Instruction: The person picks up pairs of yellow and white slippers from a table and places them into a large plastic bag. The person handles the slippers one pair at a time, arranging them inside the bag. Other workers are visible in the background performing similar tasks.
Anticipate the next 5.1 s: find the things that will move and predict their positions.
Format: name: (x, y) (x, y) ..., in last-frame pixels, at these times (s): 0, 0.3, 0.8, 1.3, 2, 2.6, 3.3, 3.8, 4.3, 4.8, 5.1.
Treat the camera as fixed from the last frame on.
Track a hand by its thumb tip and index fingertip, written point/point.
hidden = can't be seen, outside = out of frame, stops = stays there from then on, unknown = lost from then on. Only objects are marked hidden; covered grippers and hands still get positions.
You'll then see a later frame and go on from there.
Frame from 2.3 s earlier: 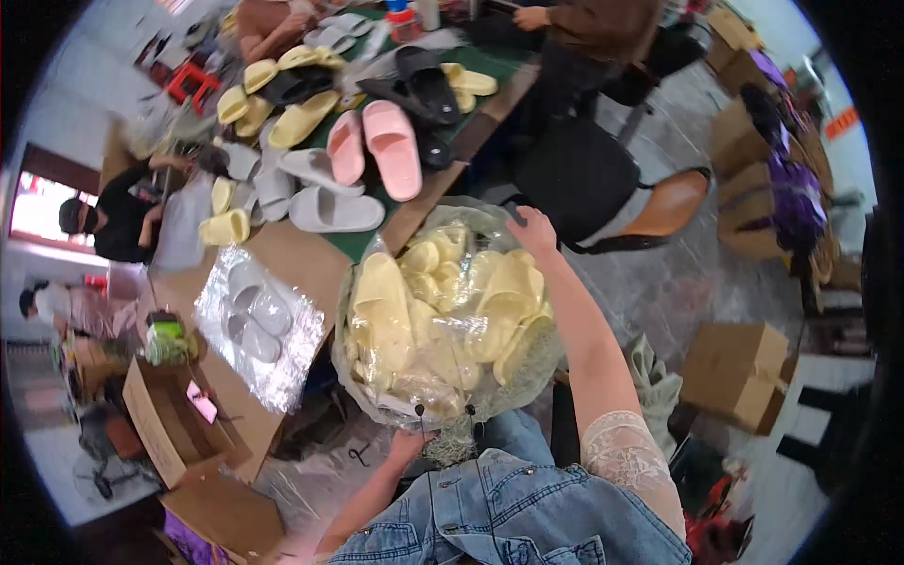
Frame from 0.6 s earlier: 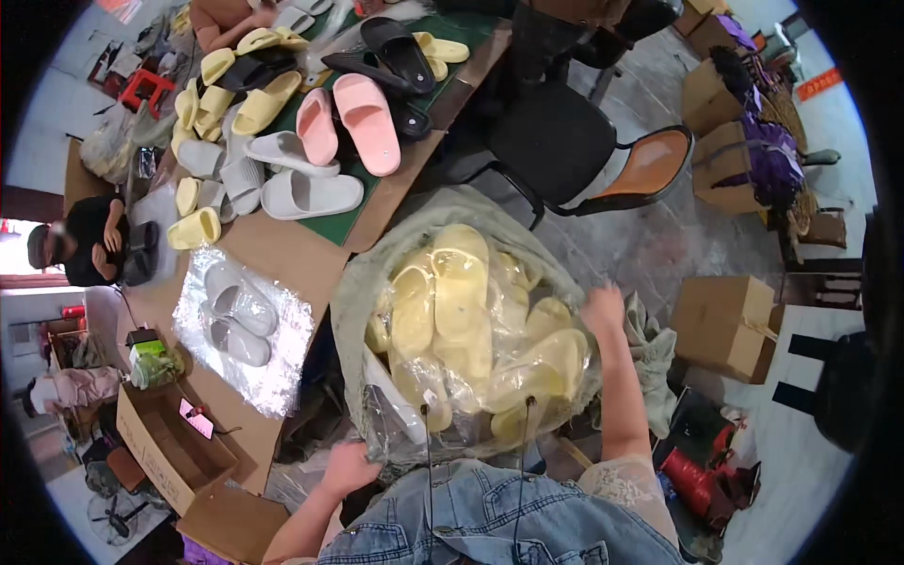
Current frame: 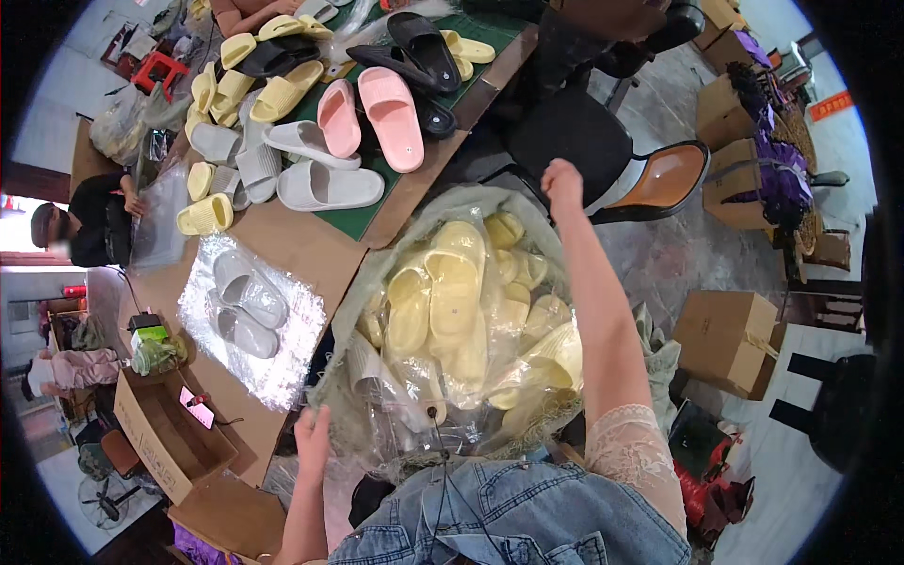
large green woven sack of bagged slippers: (452, 328) (460, 329) (452, 313) (468, 324) (474, 322) (470, 333) (525, 366) (503, 327) (493, 317) (493, 322) (487, 324)
left hand: (327, 413)/(328, 412) (286, 383)/(285, 375) (333, 331)/(321, 324) (296, 366)/(304, 360) (317, 311)/(316, 299) (331, 315)/(340, 313) (420, 343)/(423, 337) (461, 326)/(453, 310) (473, 308)/(475, 286) (481, 314)/(476, 303) (467, 309)/(463, 301)
right hand: (547, 165)/(543, 164) (553, 223)/(554, 213) (525, 198)/(529, 194) (582, 302)/(597, 288) (590, 364)/(591, 356) (576, 380)/(577, 375) (592, 406)/(596, 391) (477, 344)/(492, 337) (473, 325)/(486, 319) (461, 342)/(467, 334) (575, 354)/(582, 346)

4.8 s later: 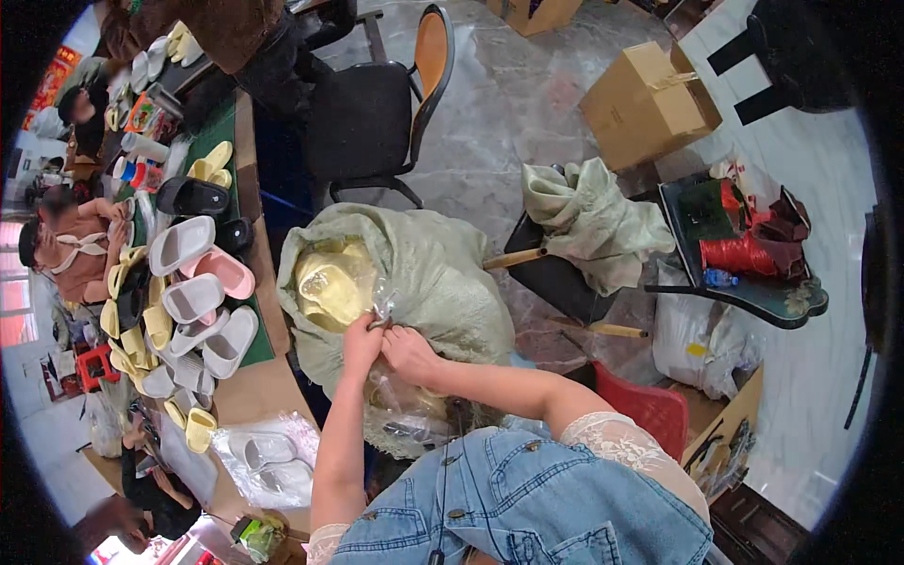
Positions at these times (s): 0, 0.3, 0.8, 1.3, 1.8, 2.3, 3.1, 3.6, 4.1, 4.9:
large green woven sack of bagged slippers: (398, 319) (403, 321) (402, 318) (405, 317) (399, 317) (390, 324) (419, 334) (536, 267) (605, 222) (617, 89)
small black-seated chair with wooden posts: (559, 274) (559, 274) (567, 267) (597, 282) (608, 304) (608, 304) (608, 304) hidden hidden hidden
left hand: (385, 323)/(378, 317) (375, 328)/(371, 324) (372, 331)/(371, 324) (374, 329)/(369, 321) (378, 325)/(373, 321) (340, 406)/(297, 391) (295, 416)/(304, 416) (402, 358)/(415, 363) (504, 241)/(515, 254) (551, 49)/(555, 59)
right hand: (388, 357)/(385, 348) (484, 274)/(482, 264) (524, 263)/(524, 255) (563, 323)/(565, 313) (533, 327)/(535, 314) (435, 310)/(414, 297) (550, 245)/(548, 263) (686, 204)/(676, 222) (734, 246)/(727, 259) (751, 196)/(740, 203)

